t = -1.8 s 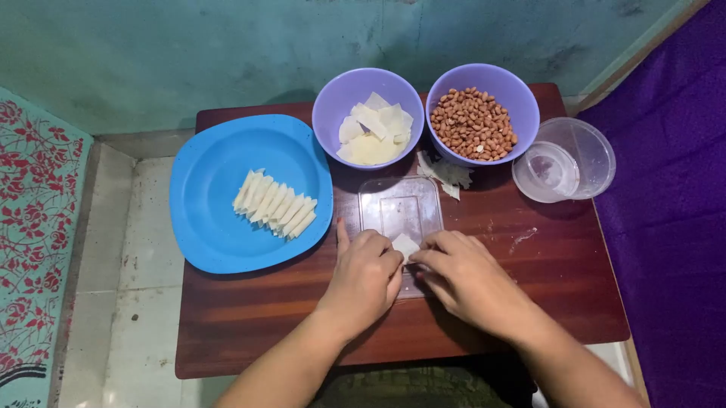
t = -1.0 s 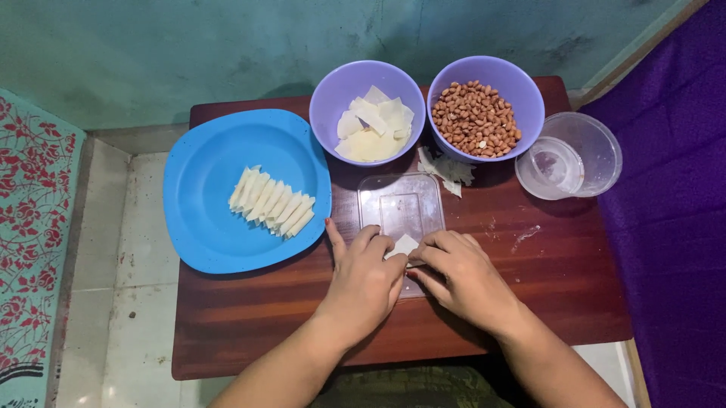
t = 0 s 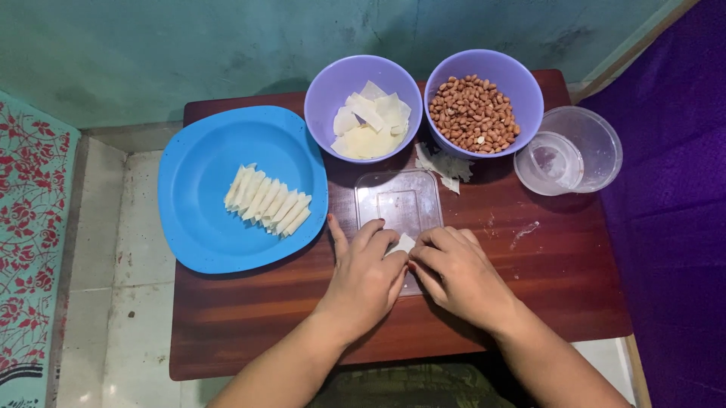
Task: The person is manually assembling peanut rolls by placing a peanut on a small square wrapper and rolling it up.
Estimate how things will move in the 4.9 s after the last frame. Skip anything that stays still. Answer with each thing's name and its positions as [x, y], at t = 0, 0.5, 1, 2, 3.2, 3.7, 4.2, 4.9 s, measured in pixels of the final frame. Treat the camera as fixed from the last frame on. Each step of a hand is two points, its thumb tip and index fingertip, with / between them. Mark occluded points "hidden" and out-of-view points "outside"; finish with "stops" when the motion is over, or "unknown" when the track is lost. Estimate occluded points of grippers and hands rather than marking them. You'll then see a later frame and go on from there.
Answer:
right hand: [415, 269]/[411, 259] [414, 266]/[413, 260] [416, 260]/[412, 257] [413, 270]/[413, 258] [416, 265]/[415, 259] [482, 269]/[478, 254] [574, 140]/[571, 163] [479, 258]/[438, 234]

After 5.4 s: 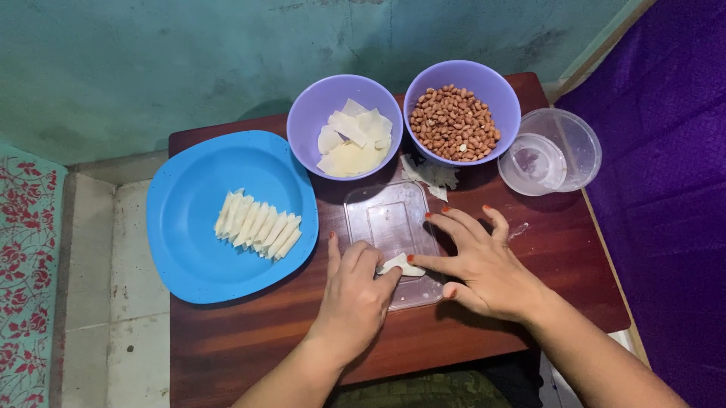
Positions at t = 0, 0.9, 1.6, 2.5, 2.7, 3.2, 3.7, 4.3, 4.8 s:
left hand: [394, 281]/[396, 270] [393, 283]/[397, 268] [393, 277]/[394, 264] [397, 266]/[396, 262] [395, 265]/[396, 260] [397, 271]/[393, 271] stops
right hand: [439, 289]/[412, 258] [435, 277]/[420, 253] [409, 278]/[405, 270] [403, 265]/[406, 261] [403, 264]/[406, 260] [405, 275]/[405, 270] stops

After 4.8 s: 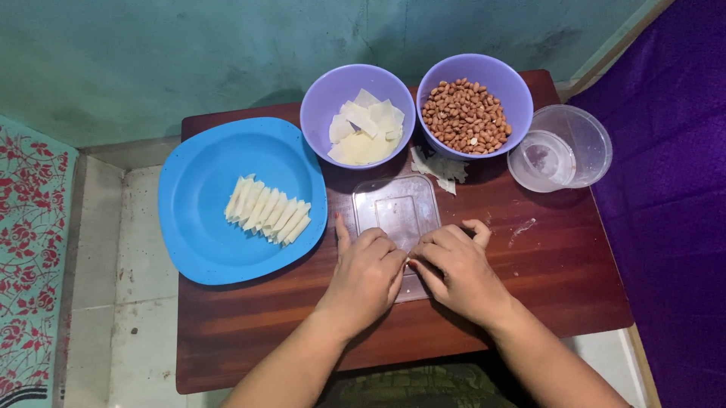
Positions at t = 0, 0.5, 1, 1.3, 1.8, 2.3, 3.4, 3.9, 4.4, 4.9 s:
right hand: [413, 260]/[415, 256] [413, 259]/[414, 254] [413, 257]/[412, 252] [414, 269]/[415, 261] [416, 265]/[416, 261] [416, 263]/[415, 258] [416, 262]/[415, 259] [416, 259]/[413, 255] [414, 259]/[415, 251] [427, 257]/[418, 240]

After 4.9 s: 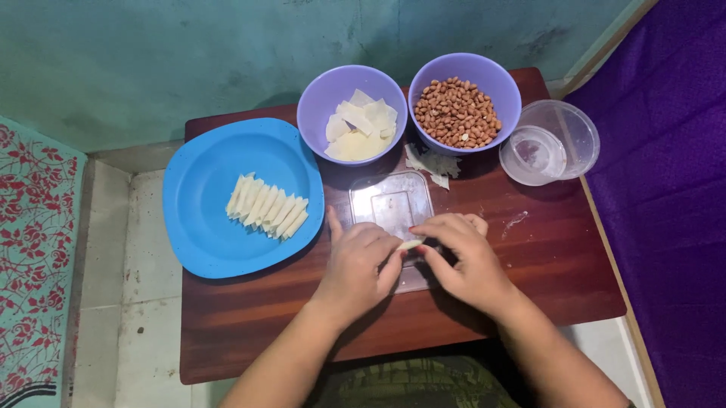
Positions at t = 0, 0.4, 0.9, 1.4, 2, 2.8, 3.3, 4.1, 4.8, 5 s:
white wrapper peanut roll: [410, 245] [420, 245] [393, 233] [387, 234] [255, 200] [262, 208] hidden hidden hidden hidden
left hand: [402, 251]/[400, 244] [403, 258]/[403, 252] [391, 238]/[394, 232] [381, 240]/[378, 230] [249, 214]/[252, 199] [255, 220]/[260, 209] [251, 216]/[256, 208] [283, 187]/[281, 186] [337, 114]/[341, 114] [332, 114]/[335, 113]
right hand: [419, 249]/[410, 232] [430, 270]/[416, 227] [407, 235]/[402, 232] [403, 241]/[396, 235] [403, 234]/[394, 212] [400, 238]/[391, 221] [399, 239]/[392, 225] [394, 245]/[387, 229] [400, 239]/[396, 234] [399, 240]/[396, 235]

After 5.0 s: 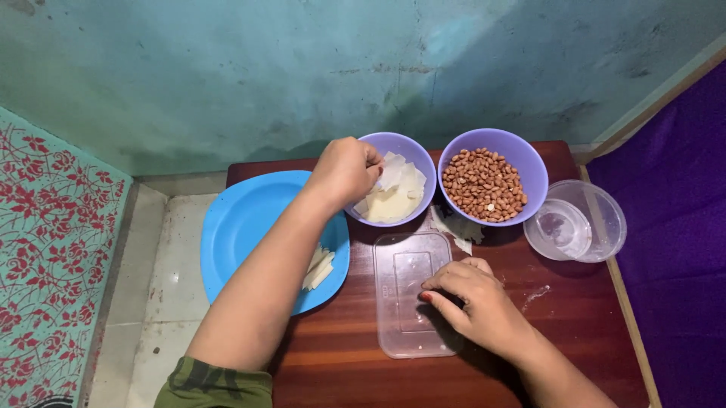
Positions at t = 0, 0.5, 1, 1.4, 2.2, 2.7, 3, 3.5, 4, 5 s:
small square white wrapper: [390, 173] [392, 177] [393, 180] [380, 174] [382, 189] [384, 199] [404, 255] [415, 307] [410, 303] [411, 298]
left hand: [373, 171]/[376, 170] [368, 195]/[372, 191] [373, 179]/[379, 177] [358, 179]/[376, 167] [376, 192]/[374, 189] [372, 197]/[369, 194] [386, 261]/[394, 260] [407, 326]/[404, 324] [392, 321]/[396, 302] [410, 323]/[404, 309]
right hand: [428, 300]/[426, 295] [427, 302]/[424, 296] [428, 302]/[425, 297] [428, 300]/[425, 296] [426, 302]/[424, 297] [430, 298]/[428, 295] [436, 282]/[432, 276] [444, 294]/[426, 284] [439, 299]/[435, 292] [434, 302]/[428, 299]

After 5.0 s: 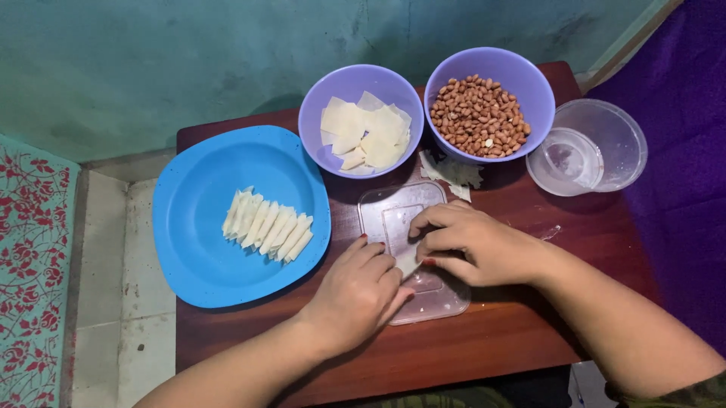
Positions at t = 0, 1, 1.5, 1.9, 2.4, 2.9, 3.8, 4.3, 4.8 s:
single peanut: hidden hidden hidden hidden hidden hidden [494, 121] [432, 264] [418, 262]
left hand: [409, 291]/[400, 276] [414, 298]/[416, 273] [414, 299]/[412, 273] [413, 301]/[414, 268] [416, 301]/[418, 263] [417, 299]/[416, 263] [416, 292]/[414, 271] stops
right hand: [435, 264]/[428, 261] [426, 242]/[403, 227] [448, 245]/[424, 239] [453, 251]/[428, 247] [448, 260]/[428, 256] [522, 175]/[502, 153] [501, 122]/[500, 116] [441, 267]/[438, 261] [423, 264]/[425, 261]

